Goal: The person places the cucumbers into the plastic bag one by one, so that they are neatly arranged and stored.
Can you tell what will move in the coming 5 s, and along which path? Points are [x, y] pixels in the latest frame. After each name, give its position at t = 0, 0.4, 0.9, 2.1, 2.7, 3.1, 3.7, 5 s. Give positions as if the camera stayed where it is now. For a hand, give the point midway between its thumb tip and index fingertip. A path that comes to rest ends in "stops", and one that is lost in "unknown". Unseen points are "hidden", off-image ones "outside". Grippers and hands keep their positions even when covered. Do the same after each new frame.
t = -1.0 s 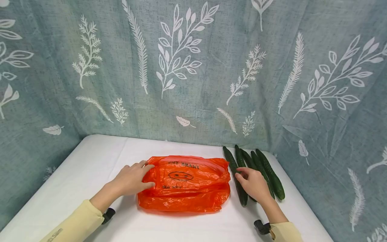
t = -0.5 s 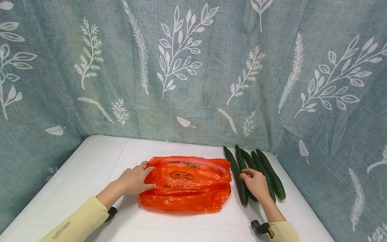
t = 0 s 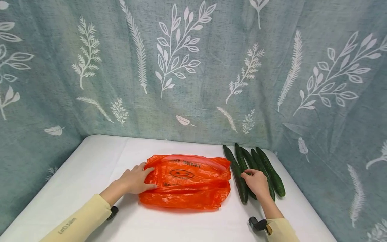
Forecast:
dark green cucumber: [243, 165] [243, 165] [243, 165] [249, 170] [254, 171] [250, 174] stops
dark green cucumber: [272, 171] [272, 171] [272, 171] [274, 171] [279, 172] [272, 172] stops
right hand: [246, 171] [244, 174] [243, 173] [251, 171] [254, 171] [246, 174] [244, 175] [245, 177]

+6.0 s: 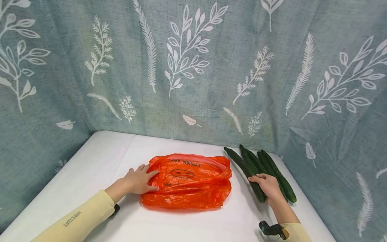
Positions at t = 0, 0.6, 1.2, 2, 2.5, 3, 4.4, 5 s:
dark green cucumber: [248, 171] [248, 165] [239, 163] [209, 164] [200, 165] [198, 165] [195, 169] [195, 169]
right hand: [254, 174] [253, 166] [242, 163] [223, 167] [214, 167] [209, 166] [213, 171] [221, 175]

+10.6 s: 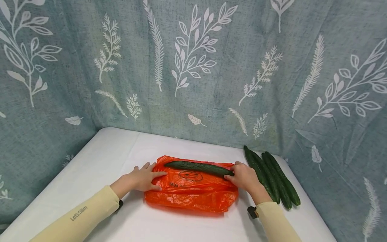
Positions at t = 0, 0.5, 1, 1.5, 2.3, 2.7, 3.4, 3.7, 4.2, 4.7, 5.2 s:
right hand: [231, 174] [228, 173] [230, 172] [226, 175] [230, 193] [232, 193] [234, 193] [232, 191] [231, 186] [229, 183] [228, 182]

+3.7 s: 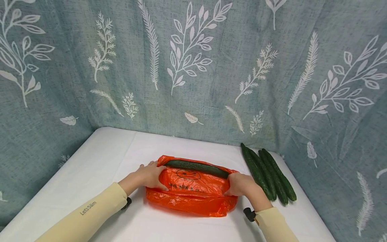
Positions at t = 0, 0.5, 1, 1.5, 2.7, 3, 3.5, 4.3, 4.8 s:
dark green cucumber: [256, 171] [256, 171] [256, 171] [256, 171] [256, 171] [251, 163] [254, 172] [256, 172] [251, 172]
right hand: [229, 189] [228, 184] [226, 181] [225, 180] [243, 166] [251, 165] [259, 167] [261, 174] [257, 174]

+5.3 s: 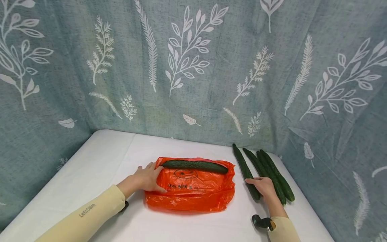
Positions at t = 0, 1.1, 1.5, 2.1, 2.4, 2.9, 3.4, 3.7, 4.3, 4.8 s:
dark green cucumber: [246, 171] [245, 171] [246, 171] [246, 166] [245, 165] [237, 163] [223, 164] [212, 166] [204, 173] [199, 172]
right hand: [253, 178] [252, 179] [252, 177] [252, 172] [252, 169] [245, 166] [238, 169] [231, 171] [223, 174] [217, 173]

